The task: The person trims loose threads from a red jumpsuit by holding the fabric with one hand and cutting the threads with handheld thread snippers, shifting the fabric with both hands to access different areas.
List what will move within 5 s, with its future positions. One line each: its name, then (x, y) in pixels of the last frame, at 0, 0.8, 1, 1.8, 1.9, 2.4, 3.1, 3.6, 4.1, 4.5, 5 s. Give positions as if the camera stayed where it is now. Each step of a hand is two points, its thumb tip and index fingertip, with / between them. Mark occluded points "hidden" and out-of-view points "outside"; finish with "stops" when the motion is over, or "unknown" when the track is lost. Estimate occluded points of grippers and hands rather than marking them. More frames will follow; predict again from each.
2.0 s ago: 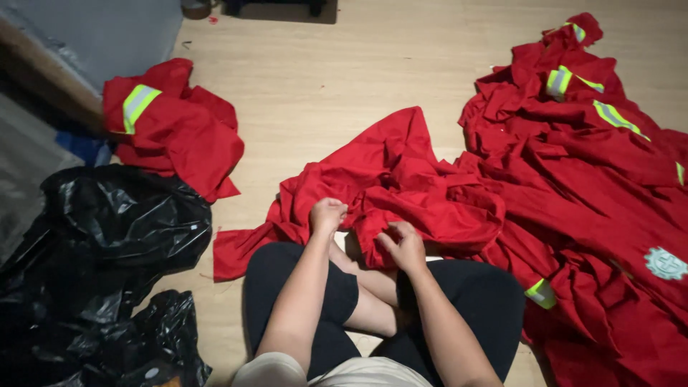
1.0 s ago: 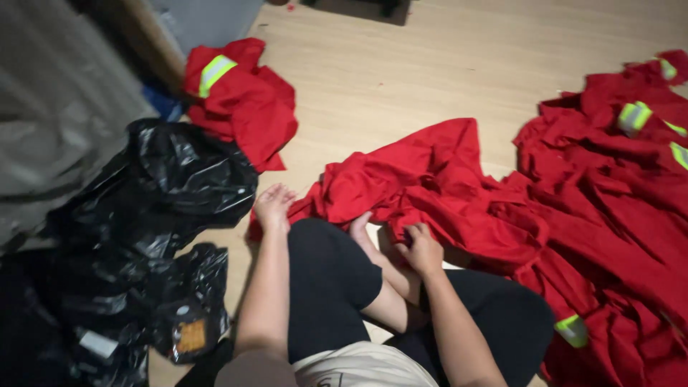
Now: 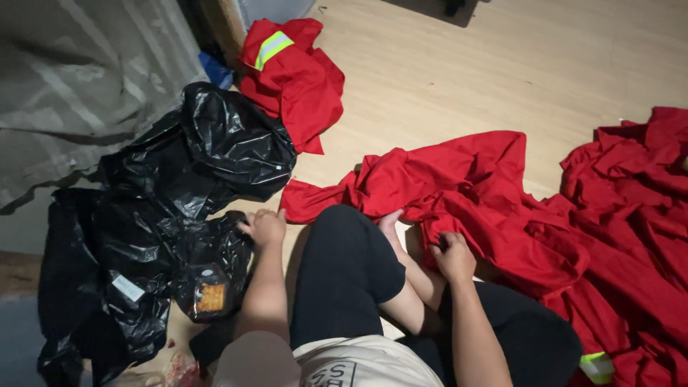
red jumpsuit: (451, 199) (479, 203) (476, 206) (482, 207) (481, 208) (479, 208) (478, 211) (480, 208) (484, 211) (483, 211) (493, 206)
small black thread snippers: (442, 243) (457, 237) (484, 246) (597, 282) (611, 287) hidden hidden (472, 228) (493, 237) (487, 238) (593, 273)
left hand: (282, 212)/(276, 216) (390, 195)/(386, 195) (461, 272)/(462, 261) (382, 182)/(381, 178) (384, 185)/(382, 179) (417, 192)/(419, 200) (428, 197)/(419, 206) (426, 212)/(422, 211) (432, 188)/(421, 182) (433, 195)/(421, 188) (413, 184)/(393, 180)
right hand: (433, 248)/(441, 233) (446, 235)/(447, 229) (456, 233)/(454, 231) (587, 252)/(601, 265) (601, 264)/(613, 272) (624, 274)/(623, 275) (573, 281)/(579, 276) (466, 227)/(470, 220) (477, 233)/(476, 238) (473, 237)/(476, 245) (593, 260)/(588, 264)

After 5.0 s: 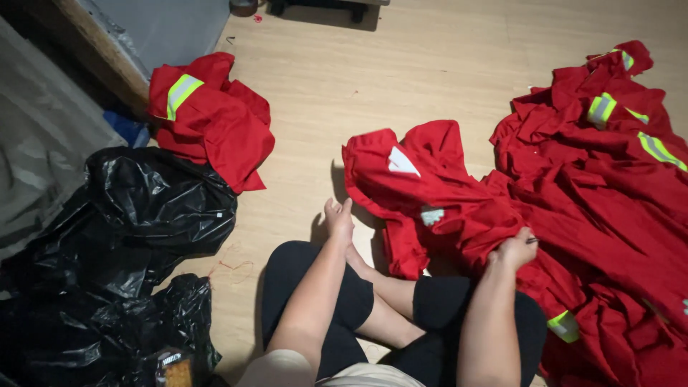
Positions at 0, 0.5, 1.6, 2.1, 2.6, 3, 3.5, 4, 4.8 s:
red jumpsuit: (432, 199) (434, 211) (429, 214) (429, 211) (427, 211) (430, 206) (426, 205) (432, 208) (433, 209)
small black thread snippers: (531, 240) (446, 272) (448, 266) (433, 249) (419, 234) (419, 232) (421, 234) (446, 220) (445, 224)
left hand: (351, 199)/(332, 198) (374, 193)/(373, 204) (383, 219)/(376, 209) (388, 232)/(386, 226) (411, 258)/(409, 263) (399, 217)/(399, 203) (387, 205)/(387, 209) (302, 187)/(279, 201) (360, 232)/(353, 227)
right hand: (528, 228)/(525, 232) (441, 280)/(436, 280) (447, 276)/(440, 273) (408, 235)/(415, 237) (410, 232)/(416, 234) (411, 229)/(416, 233) (412, 230)/(415, 231) (432, 216)/(438, 216) (431, 220)/(439, 220)

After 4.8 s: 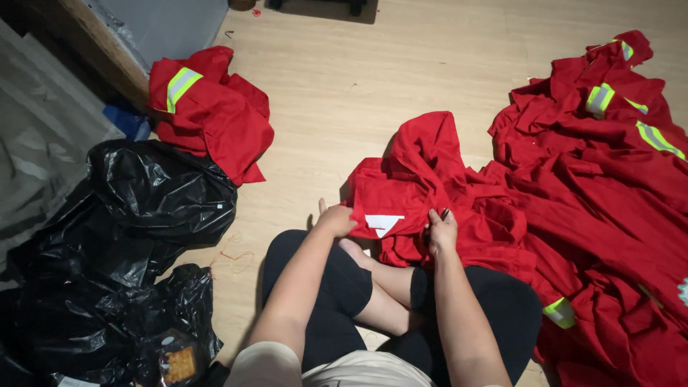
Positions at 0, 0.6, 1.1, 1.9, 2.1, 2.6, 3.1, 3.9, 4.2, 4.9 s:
red jumpsuit: (432, 199) (430, 197) (431, 198) (430, 198) (418, 197) (414, 199) (409, 195) stops
small black thread snippers: (444, 214) (454, 214) (453, 218) (408, 226) (406, 231) (510, 214) (522, 223) (537, 223) stops
left hand: (360, 222)/(353, 218) (346, 191)/(348, 179) (351, 213)/(350, 208) (313, 182)/(307, 186) (309, 182)/(284, 185) (405, 250)/(426, 229) (365, 201)/(369, 196) (397, 242)/(386, 219) (392, 247)/(390, 214) (399, 245)/(391, 238)
right hand: (430, 210)/(438, 210) (441, 206)/(449, 207) (439, 218)/(444, 217) (404, 228)/(408, 223) (401, 234)/(405, 231) (494, 211)/(497, 202) (499, 225)/(517, 218) (518, 216)/(521, 211) stops

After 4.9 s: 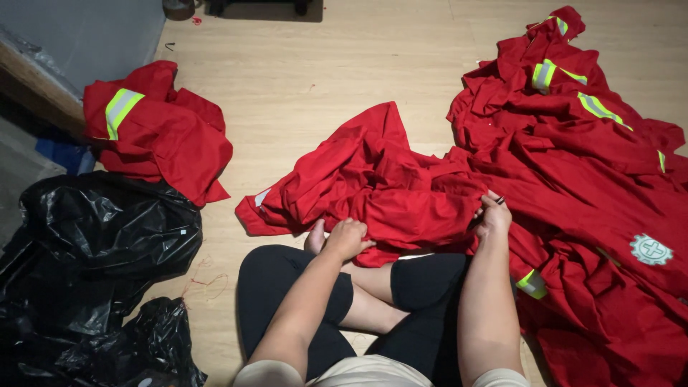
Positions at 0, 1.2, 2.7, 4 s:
small black thread snippers: (499, 200) (416, 211) hidden hidden
left hand: (371, 242)/(361, 236) (384, 256)/(372, 244) (341, 212)/(340, 212) (295, 195)/(299, 196)
right hand: (482, 195)/(485, 190) (409, 215)/(410, 214) (358, 257)/(355, 247) (357, 291)/(361, 283)

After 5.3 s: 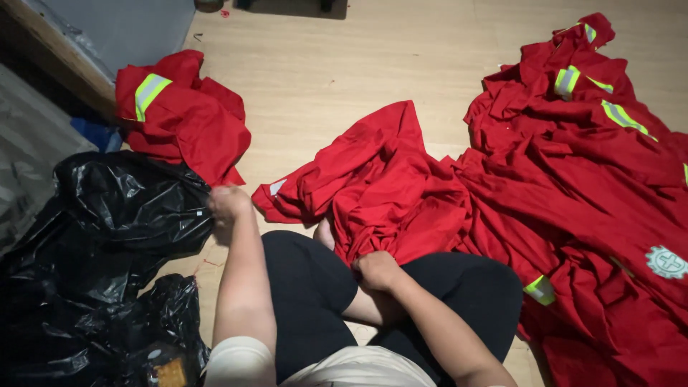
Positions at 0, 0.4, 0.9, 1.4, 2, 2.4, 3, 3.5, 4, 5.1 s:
red jumpsuit: (382, 188) (379, 188) (377, 186) (377, 188) (375, 188) (375, 188) (376, 189) (376, 186) (372, 176) (384, 177)
small black thread snippers: hidden hidden hidden (400, 217) (413, 220) (392, 228) (391, 230) hidden hidden hidden
left hand: (229, 184)/(222, 189) (344, 180)/(336, 187) (333, 187)/(336, 184) (360, 215)/(359, 209) (373, 229)/(369, 234) (380, 232)/(379, 220) (362, 222)/(364, 226) (244, 213)/(229, 214) (302, 196)/(290, 186) (371, 220)/(367, 214)
right hand: (363, 279)/(365, 274) (361, 282)/(363, 276) (359, 275)/(352, 265) (392, 215)/(394, 201) (399, 211)/(399, 213) (376, 225)/(378, 229) (375, 231)/(371, 228) (394, 224)/(399, 208) (421, 165)/(422, 160) (369, 238)/(371, 209)

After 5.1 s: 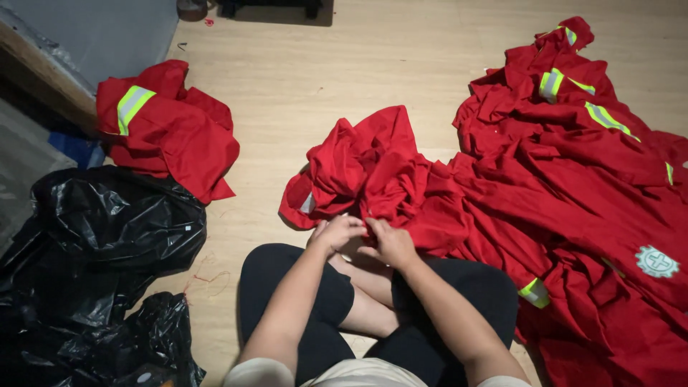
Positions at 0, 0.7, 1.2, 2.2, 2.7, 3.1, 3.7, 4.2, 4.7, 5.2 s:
small black thread snippers: hidden (512, 211) (504, 211) (437, 220) (447, 215) (447, 214) (398, 232) (401, 220) (450, 210) (500, 199)
left hand: (367, 229)/(363, 223) (378, 224)/(376, 195) (403, 215)/(404, 204) (345, 202)/(337, 210) (362, 236)/(354, 228) (397, 222)/(396, 218) (316, 190)/(317, 190) (322, 194)/(321, 191) (322, 192)/(318, 187) (256, 183)/(256, 181)
right hand: (366, 248)/(366, 219) (490, 207)/(492, 197) (488, 208)/(491, 200) (420, 229)/(422, 215) (435, 216)/(429, 203) (429, 212)/(430, 201) (386, 242)/(395, 238) (397, 223)/(395, 220) (434, 224)/(439, 217) (492, 201)/(492, 201)

